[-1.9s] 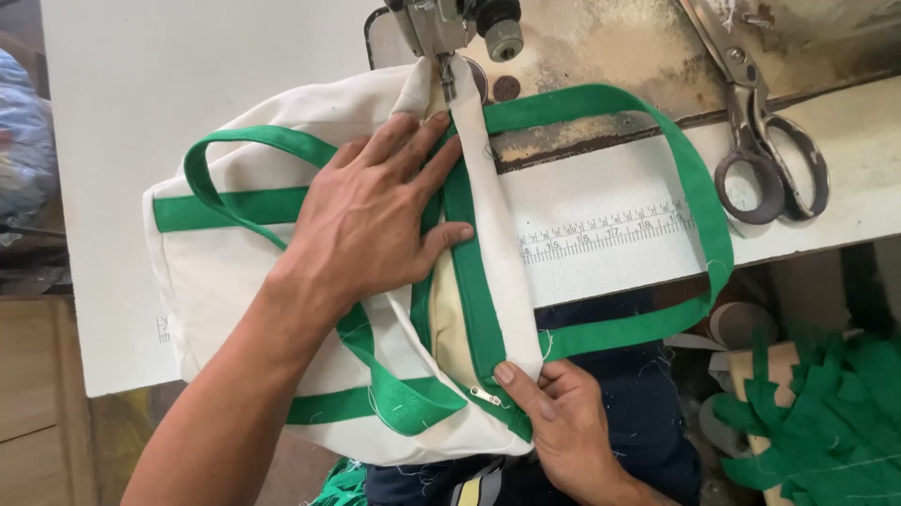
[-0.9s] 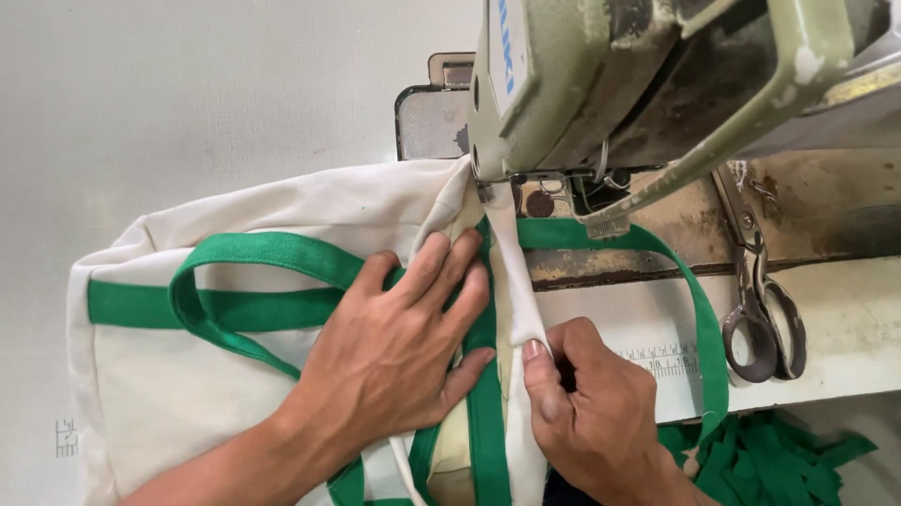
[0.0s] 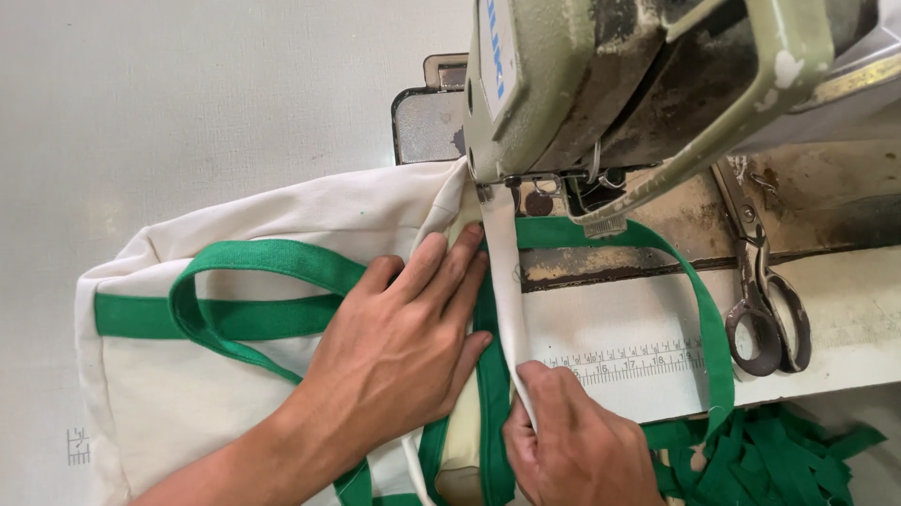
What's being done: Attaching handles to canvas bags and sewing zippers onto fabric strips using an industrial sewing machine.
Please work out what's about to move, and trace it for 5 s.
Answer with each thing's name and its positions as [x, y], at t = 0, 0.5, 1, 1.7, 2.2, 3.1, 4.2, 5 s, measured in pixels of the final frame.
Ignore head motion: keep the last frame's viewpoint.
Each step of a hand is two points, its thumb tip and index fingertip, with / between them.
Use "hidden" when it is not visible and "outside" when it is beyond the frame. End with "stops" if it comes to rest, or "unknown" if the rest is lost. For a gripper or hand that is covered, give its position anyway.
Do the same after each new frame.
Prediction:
white canvas tote bag with green handles: [303, 351] [304, 355] [309, 355] [307, 356] [304, 354] [309, 356] [312, 357] [328, 374]
left hand: [492, 339]/[484, 246] [490, 338]/[488, 253] [490, 346]/[486, 251] [494, 340]/[486, 246] [486, 337]/[469, 258] [489, 335]/[486, 245] [484, 324]/[490, 243] [505, 433]/[491, 366]
right hand: [527, 401]/[521, 369] [517, 435]/[502, 371] [501, 314]/[487, 242] [499, 312]/[487, 242] [499, 312]/[486, 252] [502, 316]/[490, 240] [878, 242]/[884, 223] [584, 470]/[576, 458]

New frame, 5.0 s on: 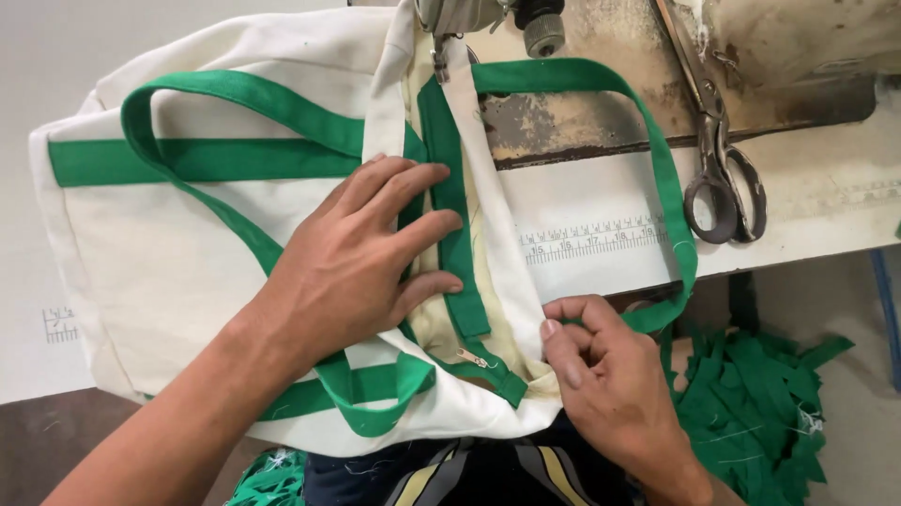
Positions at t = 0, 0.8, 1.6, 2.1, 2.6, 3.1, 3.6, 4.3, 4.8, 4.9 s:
white canvas tote bag with green handles: [296, 239] [299, 244] [292, 229] [286, 232] [275, 212] [253, 158] [275, 214] [291, 200] [268, 205] [278, 196]
left hand: [467, 284]/[452, 222] [473, 282]/[470, 235] [490, 261]/[460, 192] [487, 256]/[458, 186] [465, 228]/[456, 148] [443, 179]/[446, 98] [504, 395]/[479, 402] [315, 348]/[469, 313] [474, 314]/[468, 247] [428, 300]/[460, 255]
right hand: [547, 328]/[543, 325] [498, 383]/[504, 375] [500, 390]/[486, 344] [487, 259]/[470, 173] [481, 241]/[460, 142] [468, 189]/[449, 95] [463, 184]/[456, 83] [512, 296]/[524, 296] [481, 332]/[511, 315] [493, 328]/[523, 318]

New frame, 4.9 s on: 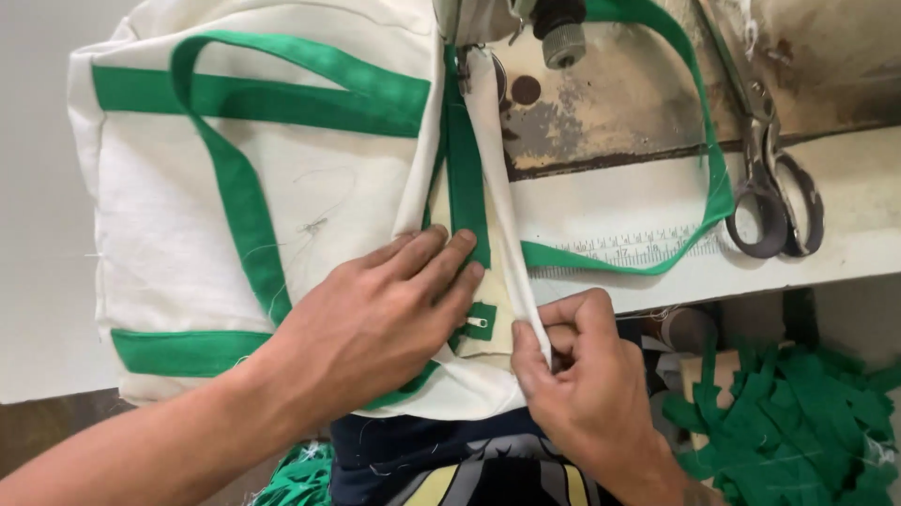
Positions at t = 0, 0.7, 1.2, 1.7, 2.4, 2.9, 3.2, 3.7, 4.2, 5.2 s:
white canvas tote bag with green handles: [303, 204] [293, 199] [298, 212] [305, 212] [295, 216] [296, 210] [298, 203] [285, 169] [280, 123] [295, 142]
left hand: [444, 308]/[477, 263] [448, 310]/[481, 257] [452, 310]/[487, 258] [471, 312]/[499, 266] [459, 327]/[486, 267] [484, 306]/[493, 248] [473, 309]/[492, 247] [461, 244]/[486, 202] [420, 282]/[481, 226] [465, 271]/[461, 270]
right hand: [512, 336]/[544, 327] [496, 352]/[491, 319] outside/[653, 465] [662, 200]/[623, 210] [505, 300]/[494, 232] [504, 320]/[501, 211] [504, 319]/[486, 232] [501, 276]/[482, 189] [496, 240]/[478, 154] [508, 281]/[536, 244]

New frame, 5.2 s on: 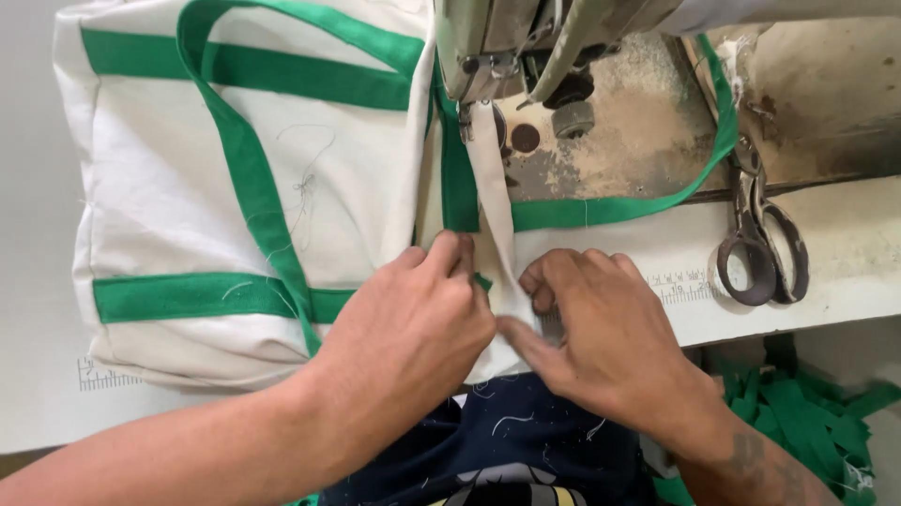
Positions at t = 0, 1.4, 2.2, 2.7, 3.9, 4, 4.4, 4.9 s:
white canvas tote bag with green handles: [289, 190] [284, 185] [277, 189] [279, 185] [251, 120] [249, 115] [267, 113] [283, 123]
left hand: [460, 320]/[455, 318] [448, 310]/[458, 253] [446, 318]/[470, 241] [466, 314]/[474, 233] [440, 225]/[467, 160] [439, 216]/[466, 155] [336, 259]/[352, 231] [342, 404]/[314, 38]
right hand: [502, 328]/[529, 290] [470, 320]/[481, 327] [499, 325]/[500, 296] [492, 292]/[480, 224] [484, 210]/[481, 144] [482, 203]/[477, 137] [484, 190]/[478, 125] [462, 289]/[503, 279]

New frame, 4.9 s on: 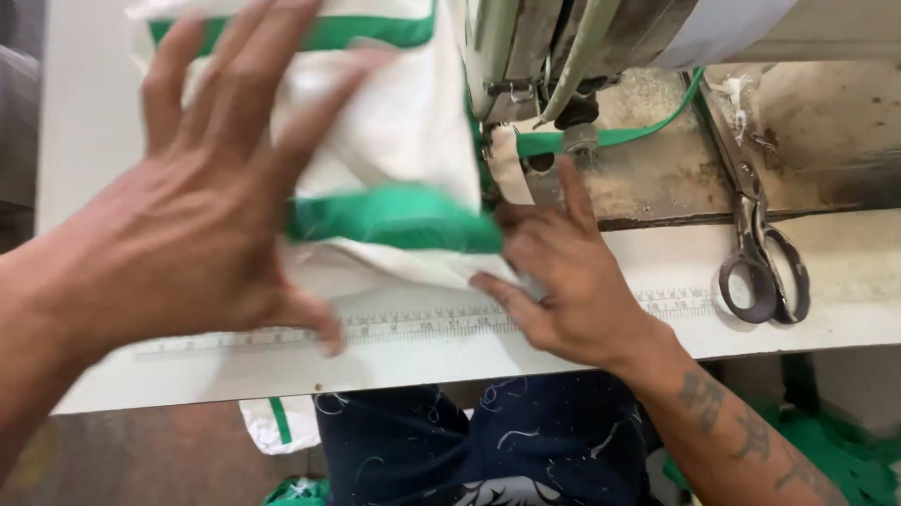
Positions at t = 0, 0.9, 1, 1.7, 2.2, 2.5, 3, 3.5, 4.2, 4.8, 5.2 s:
white canvas tote bag with green handles: [331, 126] [330, 141] [325, 141] [284, 171] [313, 160] [317, 145] [298, 149] [298, 150] [292, 153] [283, 139] [291, 139]
left hand: [363, 367]/[364, 59] [395, 182]/[433, 152] [381, 160]/[412, 141] [432, 435]/[414, 377] [476, 264]/[497, 249] [469, 358]/[489, 262] [509, 332]/[455, 250] [508, 320]/[472, 244] [510, 338]/[470, 253] [493, 259]/[469, 261] [491, 323]/[469, 244]
right hand: [473, 281]/[511, 274] [461, 300]/[469, 292] [461, 300]/[471, 292] [491, 304]/[483, 238] [480, 309]/[477, 276] [575, 241]/[592, 211] [519, 222]/[528, 221] [499, 243]/[505, 235] [527, 248]/[491, 218] [503, 261]/[503, 223] [517, 248]/[494, 224]

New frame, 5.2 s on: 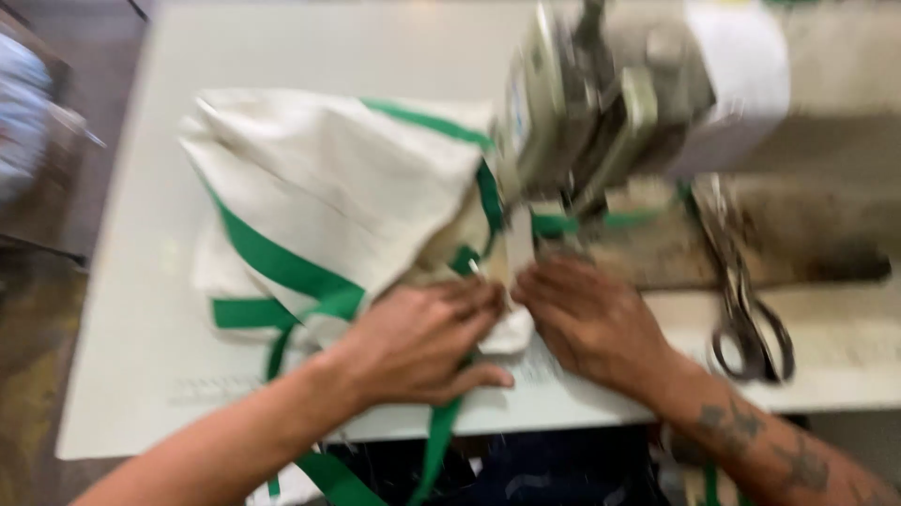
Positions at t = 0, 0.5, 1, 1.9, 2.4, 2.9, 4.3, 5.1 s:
white canvas tote bag with green handles: [352, 218] [356, 202] [342, 189] [352, 234] [333, 217] [338, 205] [349, 220] [347, 225]
left hand: [518, 382]/[496, 310] [519, 386]/[507, 297] [513, 357]/[501, 271] [513, 393]/[508, 371] [283, 248]/[343, 230] [495, 336]/[480, 303] [506, 372]/[494, 266] [511, 361]/[505, 260]
right hand: [536, 314]/[516, 292] [538, 305]/[520, 280] [532, 285]/[511, 256] [543, 303]/[521, 253] [512, 326]/[493, 304] [571, 326]/[583, 261] [520, 319]/[508, 293] [532, 316]/[513, 300]

